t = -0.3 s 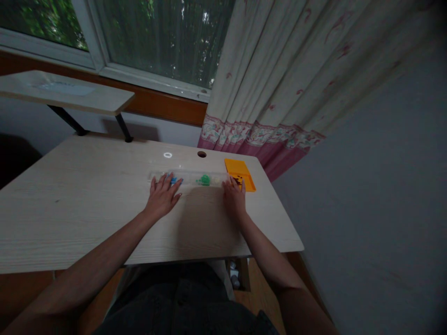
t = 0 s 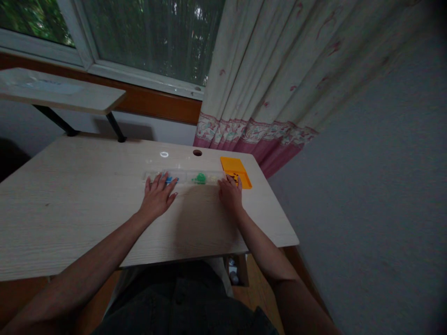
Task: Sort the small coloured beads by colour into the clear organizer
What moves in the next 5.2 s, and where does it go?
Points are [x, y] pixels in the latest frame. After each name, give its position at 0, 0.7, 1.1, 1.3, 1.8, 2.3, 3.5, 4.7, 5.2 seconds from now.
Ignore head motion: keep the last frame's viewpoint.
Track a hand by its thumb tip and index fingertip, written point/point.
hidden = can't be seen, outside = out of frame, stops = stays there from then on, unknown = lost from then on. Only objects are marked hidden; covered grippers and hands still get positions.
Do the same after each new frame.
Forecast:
clear box for white beads: [216, 178] [216, 178] [216, 178] [216, 178] [216, 178] [216, 178] [237, 173] hidden hidden
clear box for green beads: [197, 178] [197, 178] [197, 178] [197, 178] [197, 178] [197, 178] [197, 178] [240, 170] [240, 173]
right hand: [221, 188]/[217, 182] [242, 168]/[242, 170] [247, 171]/[247, 169] [249, 171]/[249, 171] [244, 180]/[246, 176] [237, 182]/[242, 173] [240, 179]/[236, 165] [243, 175]/[240, 161] [194, 183]/[191, 168]

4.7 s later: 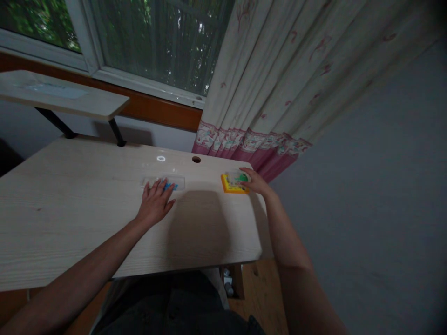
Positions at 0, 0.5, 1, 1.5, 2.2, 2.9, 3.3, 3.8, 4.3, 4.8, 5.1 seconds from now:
clear box for blue beads: [175, 183] [179, 184] [202, 177] [242, 176] [237, 178] stops
small clear box for yellow beads: [149, 182] [149, 182] [160, 184] [170, 189] [181, 195] [242, 172] stops
left hand: [173, 200]/[174, 186] [172, 198]/[171, 182] [157, 190]/[152, 174] [166, 195]/[163, 181] [176, 202]/[176, 183] [166, 190]/[167, 178] [159, 195]/[158, 173] [149, 219]/[145, 199] stops
right hand: [240, 183]/[238, 169] [193, 190]/[190, 174] [206, 184]/[205, 169] [247, 182]/[246, 169] [185, 205]/[181, 187] [247, 175]/[248, 166] [227, 192]/[236, 174] [192, 214]/[200, 198] unknown

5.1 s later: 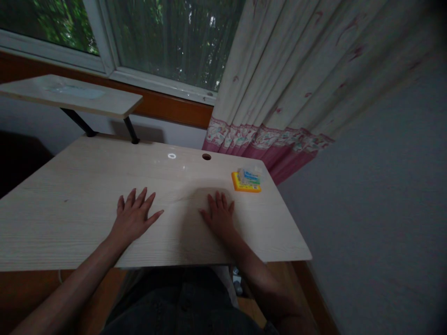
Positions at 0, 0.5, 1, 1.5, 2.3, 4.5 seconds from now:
small clear box for yellow beads: [253, 171] [251, 170] [256, 168] [191, 181] [178, 180] [143, 166]
left hand: [160, 213]/[156, 195] [161, 211]/[156, 194] [170, 191]/[171, 187] [185, 184]/[185, 171] [176, 180]/[178, 174] [134, 171]/[133, 161]
right hand: [201, 211]/[210, 196] [251, 174]/[250, 163] [254, 169]/[254, 161] [192, 188]/[190, 178] [185, 185]/[181, 182] [153, 167]/[152, 162]

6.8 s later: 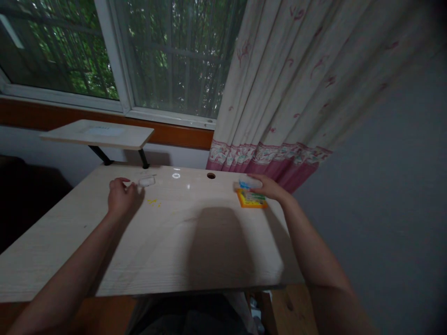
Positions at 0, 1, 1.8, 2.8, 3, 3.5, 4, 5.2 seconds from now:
clear box for blue beads: [250, 184] [141, 181] [150, 184] [147, 192] [147, 193] [147, 194] [154, 189] [154, 191]
left hand: [138, 186]/[132, 183] [140, 186]/[133, 180] [148, 190]/[143, 183] [148, 189]/[144, 191] [147, 189]/[145, 192] [147, 188]/[145, 191] [147, 189]/[147, 182] [148, 200]/[149, 186]
right hand: [249, 190]/[246, 176] [177, 212]/[176, 214] [162, 189]/[161, 178] [154, 194]/[149, 189] [155, 195]/[150, 190] [155, 192]/[152, 189] [164, 183]/[159, 176] [173, 191]/[165, 189]

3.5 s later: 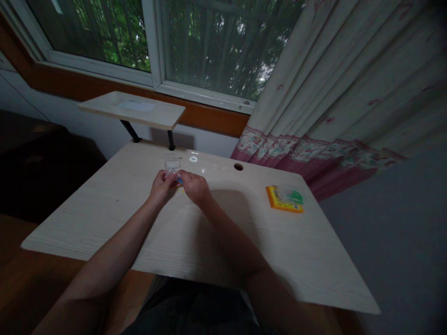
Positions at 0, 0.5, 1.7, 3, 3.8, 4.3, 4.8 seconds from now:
clear box for green beads: [289, 195] [289, 195] [289, 195] [289, 195] [292, 194] [280, 187] [190, 180]
clear box for blue beads: [176, 179] [183, 175] [181, 176] [150, 157] [155, 161] [159, 163] [153, 165]
left hand: [175, 173]/[172, 175] [176, 174]/[175, 165] [175, 184]/[176, 170] [144, 166]/[140, 158] [152, 169]/[143, 165] [159, 169]/[156, 158] [184, 187]/[186, 169]
right hand: [182, 178]/[179, 173] [193, 169]/[187, 160] [199, 178]/[191, 175] [218, 153]/[213, 148] [295, 195]/[296, 180] [284, 192]/[284, 175] [191, 189]/[189, 174]

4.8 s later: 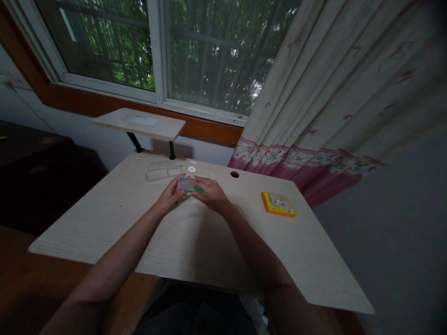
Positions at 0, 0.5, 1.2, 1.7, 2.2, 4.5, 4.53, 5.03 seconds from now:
clear box for green beads: [190, 186] [183, 185] [187, 186] [176, 181] [179, 182] [150, 167] stops
left hand: [185, 192]/[186, 176] [184, 189]/[183, 179] [182, 186]/[182, 174] [170, 178]/[169, 171] [173, 183]/[173, 173] [142, 172]/[138, 168] [142, 171]/[138, 169] [149, 170]/[141, 172]
right hand: [191, 194]/[189, 181] [187, 190]/[182, 183] [198, 177]/[194, 176] [189, 181]/[186, 177] [192, 187]/[189, 179] [230, 186]/[231, 175] [234, 186]/[235, 175] [294, 192]/[290, 186]

